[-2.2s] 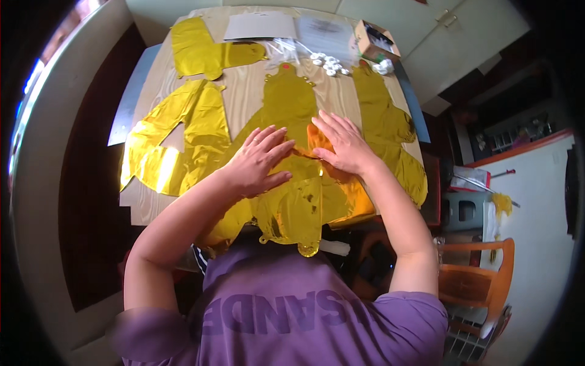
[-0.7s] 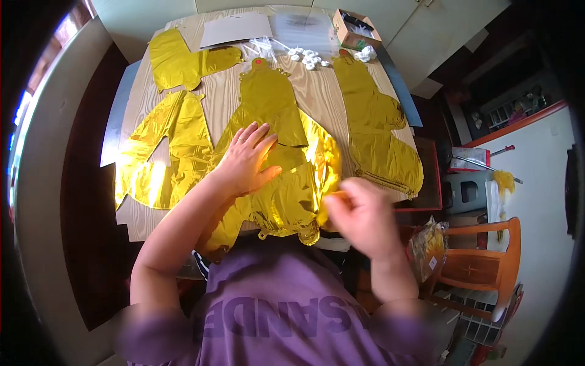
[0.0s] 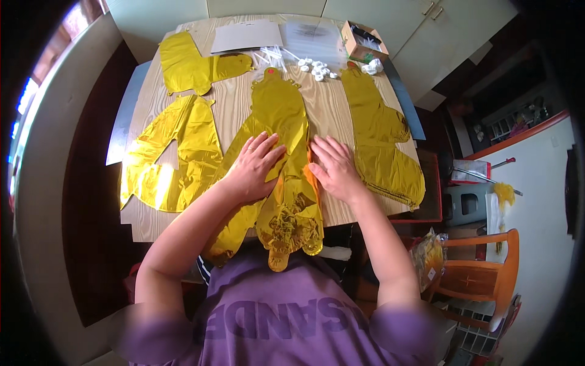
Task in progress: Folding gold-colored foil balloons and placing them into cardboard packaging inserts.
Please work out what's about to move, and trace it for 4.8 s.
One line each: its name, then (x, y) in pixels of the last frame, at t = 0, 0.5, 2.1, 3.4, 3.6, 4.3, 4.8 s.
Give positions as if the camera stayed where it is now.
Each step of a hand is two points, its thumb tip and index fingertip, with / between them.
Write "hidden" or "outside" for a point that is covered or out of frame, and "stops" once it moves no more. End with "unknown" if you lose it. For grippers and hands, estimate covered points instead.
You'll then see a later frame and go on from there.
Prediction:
left hand: (273, 177)/(283, 145) (272, 176)/(283, 144) (274, 178)/(285, 145) (255, 176)/(251, 147) stops
right hand: (311, 164)/(314, 143) (304, 154)/(310, 130) (314, 141)/(302, 131) (339, 154)/(335, 148) (351, 197)/(348, 174) (398, 167)/(393, 164) (339, 158)/(346, 157)

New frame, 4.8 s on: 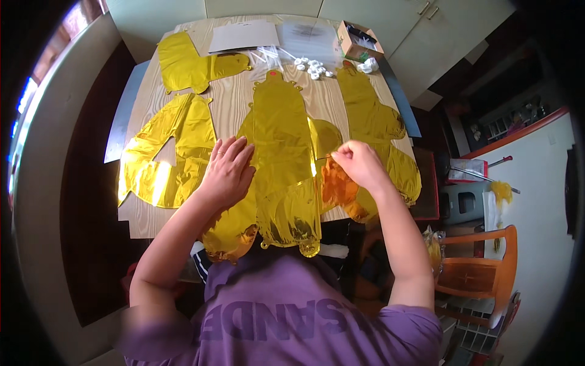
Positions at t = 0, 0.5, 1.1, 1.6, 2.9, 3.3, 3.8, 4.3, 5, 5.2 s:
right hand: (335, 154)/(343, 153) (317, 134)/(326, 131) (301, 157)/(299, 140) (330, 233)/(325, 241) (318, 229)/(321, 244) (319, 227)/(316, 236) (316, 230)/(313, 238) (316, 237)/(318, 244) (321, 134)/(331, 132) (303, 136)/(303, 133)

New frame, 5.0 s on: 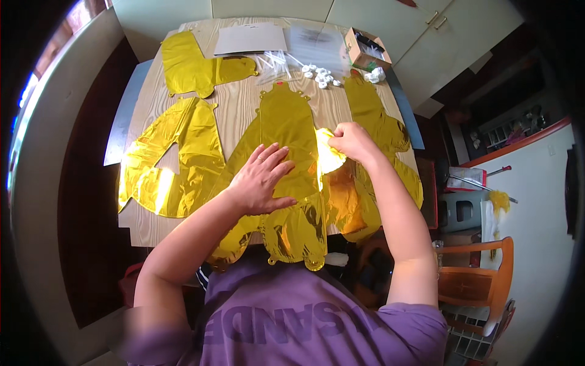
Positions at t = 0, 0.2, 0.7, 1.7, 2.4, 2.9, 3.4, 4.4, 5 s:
gold foil letter balloon bundle: (294, 174) (292, 179) (292, 179) (301, 177) (296, 176) (292, 176) (289, 193) (288, 179) (275, 185)
left hand: (293, 200)/(291, 160) (292, 200)/(291, 161) (293, 199)/(292, 160) (293, 179)/(301, 160) (288, 170)/(295, 160) (289, 170)/(297, 158) (307, 169)/(318, 154) (276, 148)/(274, 137) (226, 261)/(237, 265)
right hand: (326, 143)/(336, 141) (309, 146)/(309, 143) (319, 165)/(313, 147) (389, 220)/(389, 225) (299, 243)/(298, 235) (316, 186)/(316, 162) (318, 183)/(317, 160) (319, 231)/(320, 198) (317, 226)/(315, 200)

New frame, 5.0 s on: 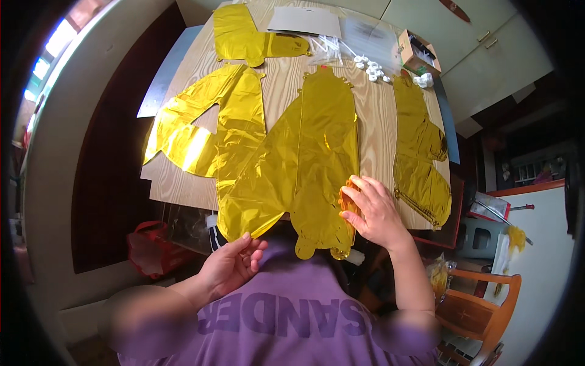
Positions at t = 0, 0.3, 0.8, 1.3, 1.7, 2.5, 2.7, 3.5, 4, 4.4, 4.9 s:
gold foil letter balloon bundle: (311, 165) (311, 165) (320, 160) (319, 161) (325, 162) (327, 160) (326, 158) (325, 151) (324, 147) (327, 130) (326, 121)
left hand: (244, 232)/(254, 238) (240, 241)/(255, 243) (274, 232)/(278, 227) (282, 187)/(294, 162) (300, 182)/(309, 152) (297, 183)/(307, 152) (296, 189)/(306, 153) (288, 104)/(283, 83) (315, 158)/(311, 122) (320, 156)/(317, 119) (322, 155)/(317, 118)
right hand: (344, 215)/(348, 189) (343, 216)/(347, 189) (345, 214)/(345, 189) (348, 214)/(345, 192) (348, 207)/(351, 184) (293, 226)/(294, 202) (292, 226)/(294, 203) (286, 226)/(290, 202) (339, 112)/(338, 107) (327, 55)/(342, 49) (321, 41)/(329, 32)

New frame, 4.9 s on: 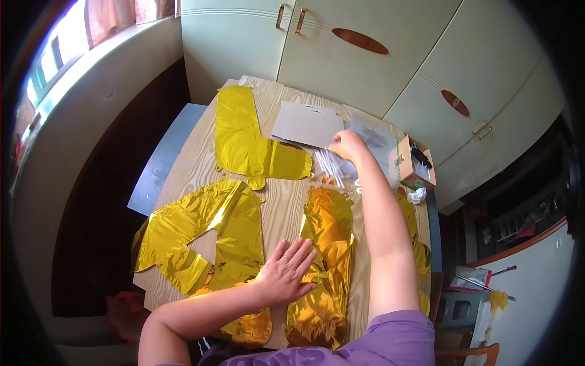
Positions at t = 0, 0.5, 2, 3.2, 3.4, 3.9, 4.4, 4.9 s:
gold foil letter balloon bundle: (324, 261) (325, 261) (324, 263) (326, 258) (325, 259) (318, 304) (318, 304) (311, 315)
FALL printed cardboard insert: (308, 125) (312, 122) (322, 127) (315, 120) (315, 122) (367, 239) (336, 296) (332, 295)
left hand: (314, 286)/(313, 250) (317, 286)/(315, 249) (310, 286)/(308, 253) (315, 285)/(314, 252) (316, 284)/(314, 252) (311, 258)/(300, 226) (310, 307)/(319, 272) (288, 293)/(311, 280)
right hand: (325, 152)/(334, 140) (313, 137)/(313, 135) (416, 189)/(421, 195) (314, 140)/(313, 142) (312, 140)/(315, 142) (407, 216)/(407, 209) (358, 287)/(350, 279) (320, 346)/(316, 335)

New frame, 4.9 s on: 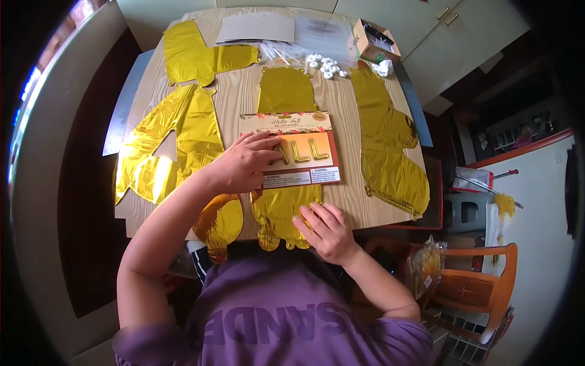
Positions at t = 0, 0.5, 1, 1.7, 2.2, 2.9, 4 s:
gold foil letter balloon bundle: (288, 194) (297, 232) (297, 233) (302, 233) (292, 182) (288, 186) (328, 153)
FALL printed cardboard insert: (291, 149) (298, 185) (301, 184) (299, 186) (297, 180) (293, 189) (320, 183)
left hand: (258, 175)/(278, 155) (260, 241)/(280, 215) (262, 229)/(279, 208) (267, 235)/(272, 217) (266, 215)/(273, 196) (270, 246)/(283, 226) (288, 230)/(291, 201)
right hand: (309, 233)/(299, 218) (322, 263)/(317, 254) (325, 263)/(318, 254) (333, 226)/(330, 213) (326, 213)/(338, 184) (299, 234)/(297, 219) (345, 195)/(338, 187)

